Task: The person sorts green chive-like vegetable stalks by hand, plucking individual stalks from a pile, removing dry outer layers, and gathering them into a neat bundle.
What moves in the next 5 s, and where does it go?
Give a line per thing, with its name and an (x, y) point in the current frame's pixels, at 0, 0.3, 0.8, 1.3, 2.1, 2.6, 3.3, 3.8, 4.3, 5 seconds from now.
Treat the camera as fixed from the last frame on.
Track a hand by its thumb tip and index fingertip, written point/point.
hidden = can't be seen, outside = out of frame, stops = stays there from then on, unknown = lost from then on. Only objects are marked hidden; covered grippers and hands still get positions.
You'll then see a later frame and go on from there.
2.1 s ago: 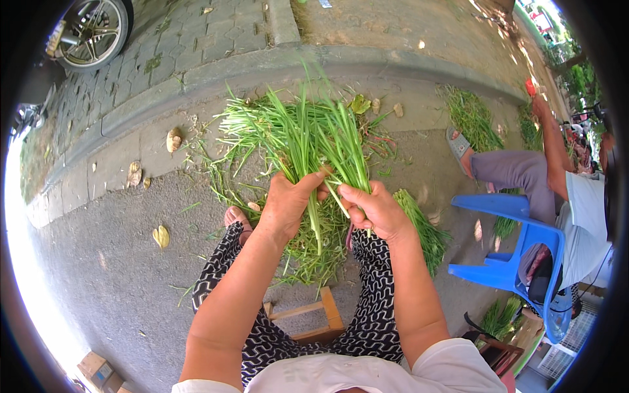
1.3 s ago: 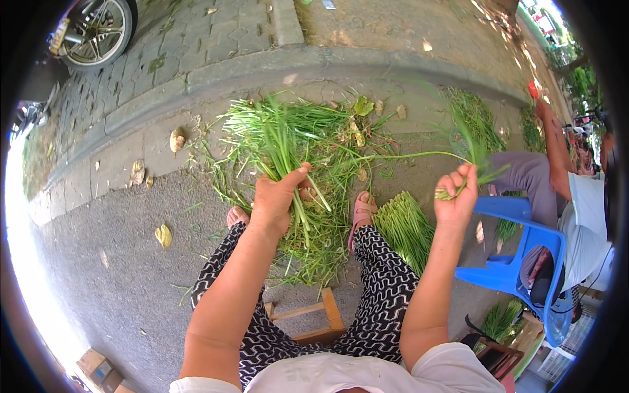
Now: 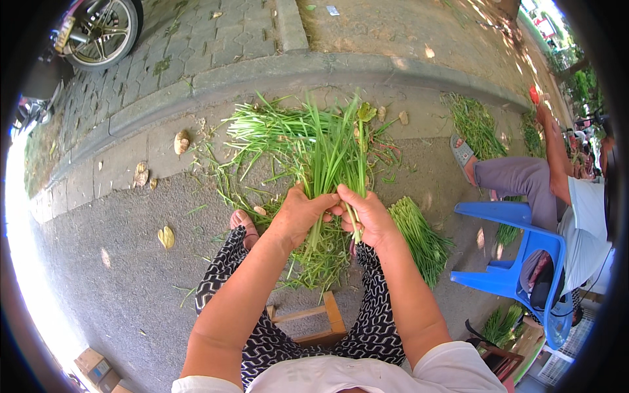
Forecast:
neat bundle of green chives: (356, 172) (413, 157) (401, 160) (343, 175) (369, 167) (366, 168) (369, 169) (371, 170) (367, 166) (361, 162)
handful of untrimmed chives: (319, 175) (301, 170) (306, 168) (306, 167) (316, 169) (300, 168) (318, 175) (330, 177) (315, 173) (305, 177)
left hand: (338, 194)/(336, 195) (313, 177)/(322, 175) (314, 170)/(324, 164) (318, 172)/(330, 168) (324, 174)/(334, 168) (311, 170)/(316, 168) (346, 194)/(338, 191) (352, 203)/(347, 197) (322, 174)/(337, 173) (324, 175)/(334, 177)
right hand: (344, 186)/(338, 198) (412, 161)/(398, 164) (396, 162)/(388, 162) (322, 207)/(325, 205) (362, 178)/(357, 176) (353, 189)/(350, 186) (352, 180)/(350, 179) (359, 173)/(355, 182) (348, 190)/(351, 186) (345, 189)/(344, 183)

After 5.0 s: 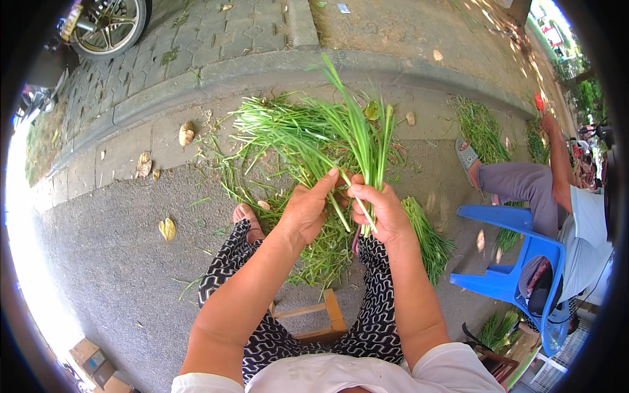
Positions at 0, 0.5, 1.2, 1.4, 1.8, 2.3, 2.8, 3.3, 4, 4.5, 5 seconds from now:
neat bundle of green chives: (371, 159) (403, 160) (344, 164) (360, 161) (370, 156) (373, 153) (358, 157) (426, 154) (349, 169) (349, 170) (410, 158)
handful of untrimmed chives: (314, 172) (298, 168) (312, 172) (317, 172) (314, 170) (316, 174) (305, 177) (292, 169) (307, 167) (301, 161) (246, 155)
left hand: (334, 171)/(343, 174) (313, 161)/(320, 160) (333, 177)/(344, 179) (334, 171)/(346, 172) (338, 169)/(349, 174) (340, 175)/(338, 185) (327, 178)/(324, 182) (308, 163)/(308, 166) (302, 153)/(317, 154) (299, 147)/(310, 144) (245, 137)/(254, 136)
right hand: (355, 186)/(353, 180) (392, 171)/(389, 163) (330, 206)/(333, 197) (343, 195)/(341, 188) (353, 188)/(347, 178) (349, 186)/(350, 183) (340, 183)/(337, 191) (395, 162)/(394, 165) (339, 204)/(342, 203) (334, 212)/(335, 208) (394, 184)/(393, 177)

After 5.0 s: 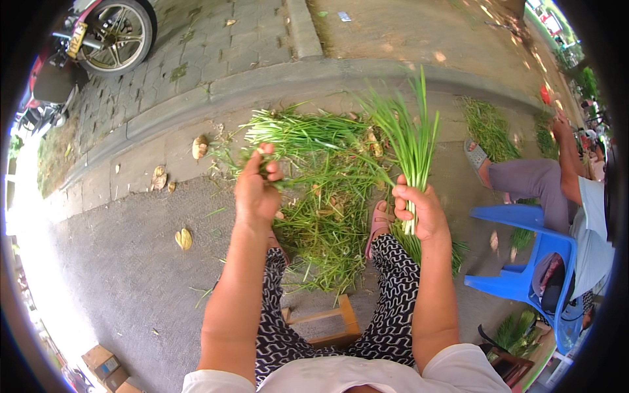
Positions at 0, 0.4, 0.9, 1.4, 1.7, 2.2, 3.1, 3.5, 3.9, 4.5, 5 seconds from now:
neat bundle of green chives: (415, 162) (455, 166) (403, 164) (416, 162) (419, 166) (422, 163) (361, 146) (396, 146) (421, 147) (449, 177) (441, 178)
handful of untrimmed chives: (258, 167) (217, 168) (315, 173) (327, 177) (351, 216) (337, 210) (301, 185) (309, 191) hidden hidden hidden
left hand: (256, 150)/(264, 149) (213, 152)/(220, 146) (328, 179)/(333, 163) (339, 191)/(339, 195) (346, 225)/(337, 223) (345, 222)/(346, 215) (299, 182)/(307, 179) (311, 191)/(314, 183) (326, 239)/(327, 223) (318, 198)/(314, 199) (319, 192)/(315, 197)
right hand: (400, 188)/(399, 182) (446, 169)/(447, 170) (389, 175)/(389, 177) (404, 168)/(403, 171) (408, 167)/(408, 170) (412, 166)/(410, 166) (348, 156)/(349, 157) (380, 153)/(380, 153) (409, 150)/(408, 153) (440, 195)/(435, 187) (432, 185)/(428, 181)

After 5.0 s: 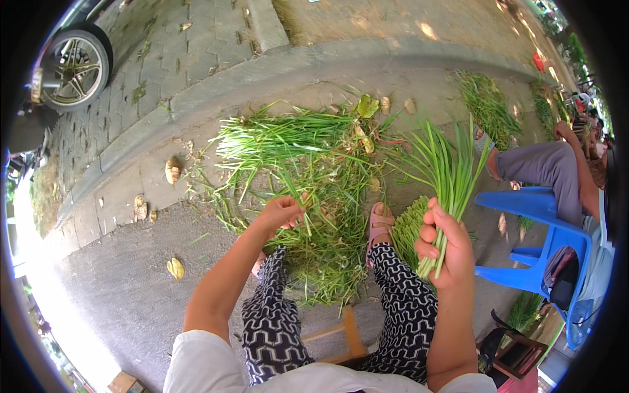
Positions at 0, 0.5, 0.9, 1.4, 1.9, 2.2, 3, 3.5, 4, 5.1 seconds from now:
neat bundle of green chives: (450, 196) (360, 191) (325, 214) (292, 206) (326, 173) (299, 173) (261, 215) (242, 237) (221, 237) (336, 178)
single chive stalk: (298, 199) (325, 221) hidden hidden hidden hidden hidden hidden hidden hidden
single chive stalk: hidden hidden hidden hidden (249, 186) (257, 183) (205, 214) hidden hidden hidden
left hand: (304, 208)/(300, 213) (322, 218)/(325, 215) (321, 217)/(322, 220) (293, 213)/(298, 219) (248, 196)/(242, 192) (252, 199)/(250, 196) (217, 253)/(219, 253) (239, 270)/(240, 271) (231, 255)/(239, 256) (247, 165)/(248, 134)
right hand: (438, 207)/(432, 200) (348, 224)/(352, 220) (324, 239)/(327, 237) (300, 239)/(303, 235) (324, 202)/(328, 199) (298, 200)/(302, 199) (252, 231)/(255, 234) (237, 259)/(236, 254) (241, 273)/(242, 270) (316, 195)/(321, 193)

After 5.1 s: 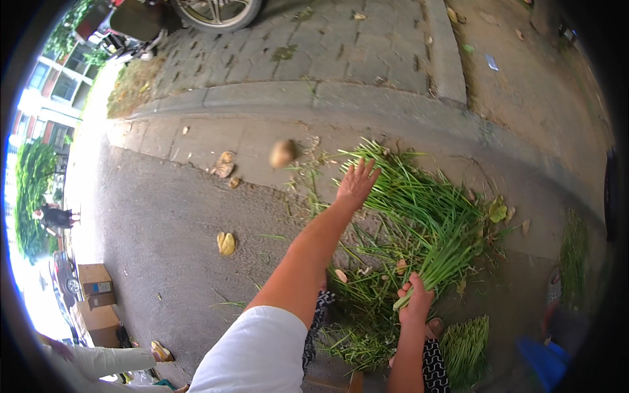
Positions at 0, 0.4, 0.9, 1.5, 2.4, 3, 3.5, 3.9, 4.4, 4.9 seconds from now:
neat bundle of green chives: (440, 267) (437, 264) (429, 265) (420, 240) (490, 322) (388, 299) (381, 323) (388, 331) (379, 330) (407, 321)
loose pile of unsorted chives: (408, 189) (411, 198) (399, 196) (394, 203) stops
left hand: (360, 196)/(378, 167) (366, 204)/(372, 189) (360, 196)/(354, 191) (423, 251)/(432, 243) (436, 353)/(434, 326) (415, 313)/(424, 301) (404, 342)/(401, 336) (394, 363)/(386, 362) (389, 356)/(380, 358) (379, 356)/(373, 350)
right hand: (414, 273)/(417, 272) (412, 273)/(414, 274) (409, 275)/(410, 272) (394, 275)/(396, 274) (462, 359)/(465, 352) (413, 368)/(423, 359) (404, 360)/(411, 341) (392, 351)/(396, 340) (455, 330)/(455, 331) (482, 326)/(473, 316)

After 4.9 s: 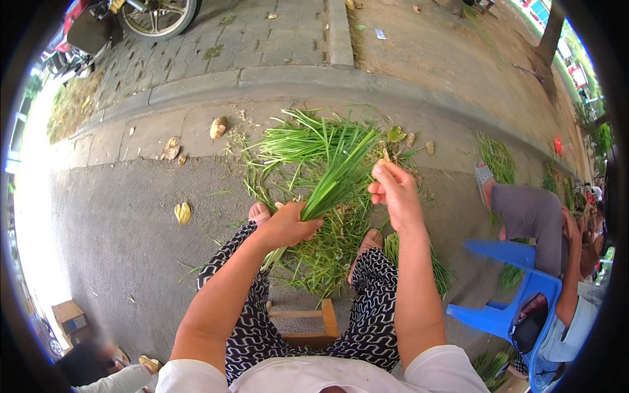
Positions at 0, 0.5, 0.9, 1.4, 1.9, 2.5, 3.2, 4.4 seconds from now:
neat bundle of green chives: (329, 189) (338, 198) (347, 199) (330, 186) (405, 187) (412, 209) (433, 227) (462, 253)
left hand: (321, 223)/(316, 224) (337, 225)/(324, 230) (335, 217)/(331, 232) (327, 178)/(345, 194) (405, 187)/(418, 197) (424, 207)/(428, 205) (395, 179)/(398, 175) (431, 230)/(429, 227)
right hand: (378, 166)/(372, 167) (376, 169)/(372, 182) (407, 180)/(410, 186) (354, 214)/(359, 220) (391, 247)/(396, 232) (401, 291)/(408, 280) (448, 293)/(453, 291) (451, 301)/(453, 303)

